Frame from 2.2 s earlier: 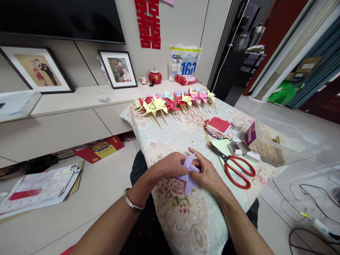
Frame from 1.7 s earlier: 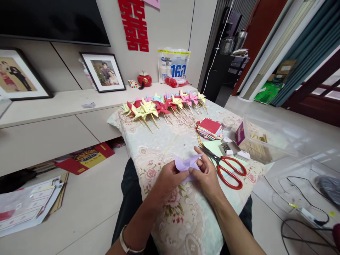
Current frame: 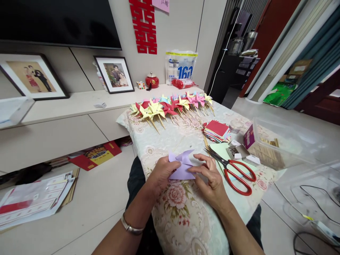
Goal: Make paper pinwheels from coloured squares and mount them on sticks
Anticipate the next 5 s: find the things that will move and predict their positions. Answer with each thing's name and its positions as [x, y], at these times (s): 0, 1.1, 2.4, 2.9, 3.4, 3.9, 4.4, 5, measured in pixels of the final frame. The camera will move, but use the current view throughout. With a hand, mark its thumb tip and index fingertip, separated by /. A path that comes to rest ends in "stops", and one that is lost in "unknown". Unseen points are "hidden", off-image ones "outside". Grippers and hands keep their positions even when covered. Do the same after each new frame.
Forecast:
purple paper pinwheel: [181, 165] [185, 171] [191, 169] [192, 169] [182, 128] [186, 131] [192, 134] [194, 137]
small metal thumbtack: [191, 146] [191, 146] [191, 146] [191, 146] [196, 141] [199, 136] [200, 135] [197, 136]
left hand: [182, 165]/[183, 164] [187, 173]/[187, 173] [193, 172]/[194, 172] [193, 172]/[194, 171] [185, 128]/[182, 130] [186, 131]/[185, 130] [193, 134]/[192, 133] [199, 137]/[198, 136]
right hand: [196, 174]/[187, 171] [194, 174]/[194, 179] [193, 170]/[201, 149] [194, 168]/[205, 147] [194, 145]/[189, 146] [202, 137]/[199, 139] [202, 135]/[200, 136] [199, 136]/[197, 138]

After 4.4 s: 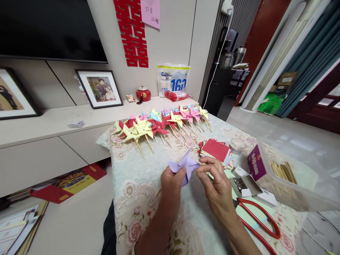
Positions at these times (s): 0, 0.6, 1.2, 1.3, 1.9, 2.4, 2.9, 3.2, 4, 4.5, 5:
purple paper pinwheel: [185, 166] [188, 172] [187, 171] [187, 171] [187, 171] [189, 171] stops
left hand: [187, 167]/[186, 163] [195, 172]/[194, 168] [192, 172]/[191, 171] [192, 173]/[190, 172] [192, 174]/[191, 174] [193, 173]/[193, 169] [191, 173]/[190, 170] [191, 173]/[189, 171] [192, 173]/[190, 171] stops
right hand: [199, 171]/[196, 174] [195, 171]/[192, 174] [194, 171]/[193, 176] [195, 171]/[193, 176] [195, 172]/[194, 178] [193, 170]/[200, 153] [192, 171]/[197, 158] [192, 171]/[195, 159] [192, 171]/[195, 161] stops

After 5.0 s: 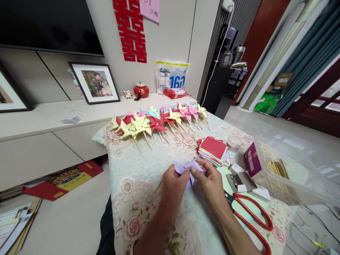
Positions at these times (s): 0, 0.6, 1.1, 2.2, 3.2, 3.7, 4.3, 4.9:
purple paper pinwheel: [189, 169] [189, 172] [205, 164] [201, 180] [215, 178] [221, 178] [223, 177] [227, 180]
wooden stick: [159, 186] [159, 186] [165, 166] [178, 142] [197, 161] [200, 168] [200, 167] [196, 167]
left hand: [191, 170]/[190, 166] [192, 173]/[191, 169] [171, 163]/[169, 163] [185, 136]/[183, 141] [205, 162]/[203, 162] [209, 166]/[212, 168] [208, 167]/[214, 168] [208, 168]/[215, 170]
right hand: [191, 168]/[193, 159] [190, 172]/[191, 173] [206, 163]/[206, 160] [207, 177]/[197, 167] [209, 172]/[206, 177] [215, 170]/[211, 173] [214, 170]/[213, 172] [217, 170]/[216, 174]

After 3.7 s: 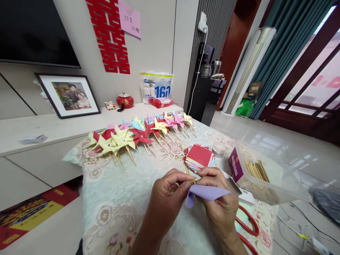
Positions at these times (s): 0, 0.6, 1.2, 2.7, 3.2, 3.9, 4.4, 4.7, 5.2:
right hand: [199, 184]/[195, 188] [198, 184]/[197, 187] [201, 184]/[200, 189] [198, 184]/[195, 191] [199, 185]/[195, 188] [200, 184]/[196, 189] [200, 184]/[199, 188] [201, 184]/[201, 187] [201, 183]/[199, 182]

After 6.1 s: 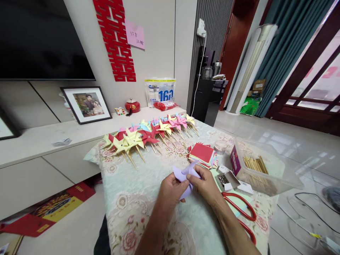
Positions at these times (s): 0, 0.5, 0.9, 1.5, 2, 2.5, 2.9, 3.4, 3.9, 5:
purple paper pinwheel: [187, 176] [186, 178] [184, 178] [175, 173] [171, 167] [156, 164] [156, 162] [159, 155] [158, 131] [155, 129]
wooden stick: [182, 194] [181, 197] [179, 196] [175, 194] [172, 197] [165, 181] [165, 181] [167, 173] [162, 144] [160, 140]
small metal thumbtack: hidden hidden hidden [176, 172] [171, 166] [156, 163] [156, 162] [159, 155] [158, 131] [155, 129]
left hand: [192, 180]/[188, 176] [191, 180]/[188, 178] [189, 177]/[187, 177] [181, 173]/[179, 175] [178, 180]/[176, 171] [166, 171]/[161, 169] [166, 170]/[161, 168] [164, 170]/[162, 164] [173, 174]/[170, 167] [174, 174]/[172, 168]
right hand: [188, 175]/[185, 174] [187, 176]/[187, 178] [186, 176]/[188, 179] [186, 173]/[182, 167] [192, 167]/[192, 158] [174, 190]/[174, 194] [175, 193]/[175, 198] [173, 182]/[175, 187] [169, 152]/[167, 154] [165, 149]/[165, 150]

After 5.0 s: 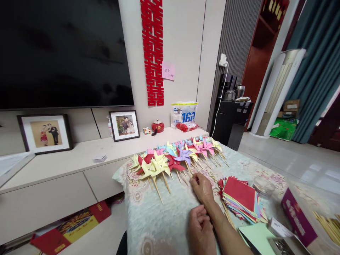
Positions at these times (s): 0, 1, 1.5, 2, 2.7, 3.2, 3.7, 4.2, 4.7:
red paper square: [240, 193] [240, 193] [240, 193] [240, 193] [239, 190] [238, 190] [237, 190] [236, 189] [227, 191]
left hand: [208, 219]/[204, 208] [200, 214]/[195, 205] [209, 221]/[209, 212] [226, 227]/[233, 219] [227, 231]/[233, 223] [228, 232]/[233, 223] [229, 228]/[233, 224] [228, 229]/[232, 222] [222, 207]/[220, 208]
right hand: [193, 179]/[193, 180] [201, 182]/[197, 181] [236, 183]/[231, 178] [251, 190]/[245, 185] [244, 203]/[241, 196] [247, 202]/[241, 195] [247, 203]/[240, 195] [247, 200]/[240, 191] [236, 195]/[230, 186]

